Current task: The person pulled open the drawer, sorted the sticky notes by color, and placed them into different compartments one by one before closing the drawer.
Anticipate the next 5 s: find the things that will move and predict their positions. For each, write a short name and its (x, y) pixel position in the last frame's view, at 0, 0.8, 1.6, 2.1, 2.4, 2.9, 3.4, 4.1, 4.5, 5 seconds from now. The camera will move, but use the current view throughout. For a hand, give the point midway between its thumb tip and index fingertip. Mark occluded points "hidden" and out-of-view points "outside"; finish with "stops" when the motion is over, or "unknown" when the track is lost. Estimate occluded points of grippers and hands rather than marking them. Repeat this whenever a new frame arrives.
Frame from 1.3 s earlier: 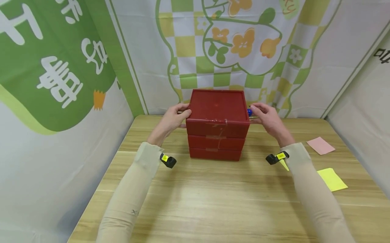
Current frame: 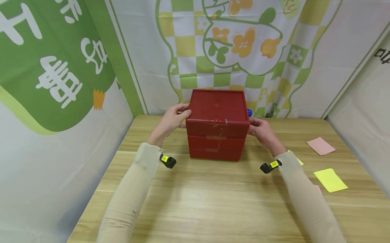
red plastic drawer with blue knob: hidden (248, 140) (256, 133) (258, 133) (261, 133) stops
yellow sticky note: (297, 160) (297, 160) (297, 160) (297, 160) (297, 160) (297, 160) (297, 160) (297, 160) (297, 160) (287, 161)
right hand: (239, 123) (244, 123) (255, 125) (260, 126) (264, 126) (268, 127) (271, 125) (277, 140) (281, 151) (283, 154)

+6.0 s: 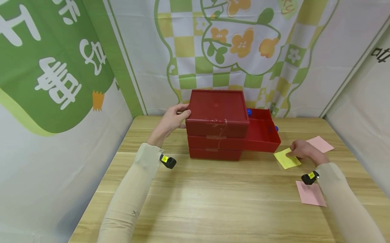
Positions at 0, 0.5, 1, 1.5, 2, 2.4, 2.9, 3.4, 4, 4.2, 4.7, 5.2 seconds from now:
yellow sticky note: (287, 159) (288, 158) (292, 147) (296, 124) (283, 107) (268, 110) (261, 114) (257, 117) (257, 127) stops
right hand: (283, 153) (284, 150) (287, 139) (293, 117) (284, 101) (269, 104) (260, 109) (254, 111) (255, 110) (258, 111) (269, 116) (286, 132)

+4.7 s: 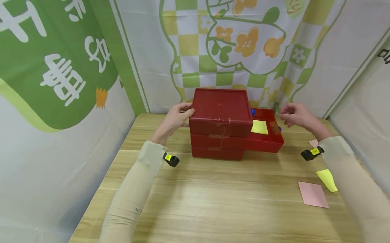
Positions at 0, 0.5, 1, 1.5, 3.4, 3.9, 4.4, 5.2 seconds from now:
yellow sticky note: (327, 180) (327, 180) (327, 180) (327, 180) hidden hidden hidden (315, 140)
right hand: (272, 116) (290, 133) (306, 148) (319, 162) unknown

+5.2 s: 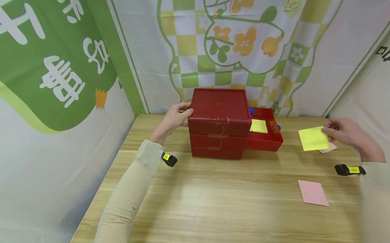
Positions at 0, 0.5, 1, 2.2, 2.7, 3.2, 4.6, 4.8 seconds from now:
yellow sticky note: (314, 138) (302, 125) (282, 118) (256, 132) stops
right hand: (314, 130) (303, 117) (285, 112) (261, 125) (271, 117) (272, 119) (267, 124) (265, 123)

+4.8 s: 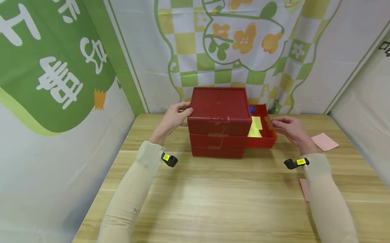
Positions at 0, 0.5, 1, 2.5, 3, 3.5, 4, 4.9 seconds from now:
red plastic drawer with blue knob: (263, 132) (259, 131) (251, 137) hidden hidden hidden hidden hidden
red plastic drawer with blue knob: hidden hidden hidden hidden hidden hidden (250, 147) (261, 141)
right hand: (265, 122) (259, 122) (248, 121) (242, 125) (237, 131) (237, 132) (246, 133) (266, 134)

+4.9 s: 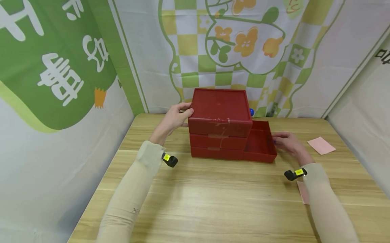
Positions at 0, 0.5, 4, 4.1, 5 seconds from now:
pink sticky note: (321, 146) (321, 146) (316, 146) (314, 144) (296, 125)
right hand: (265, 137) (269, 137) (316, 141) unknown

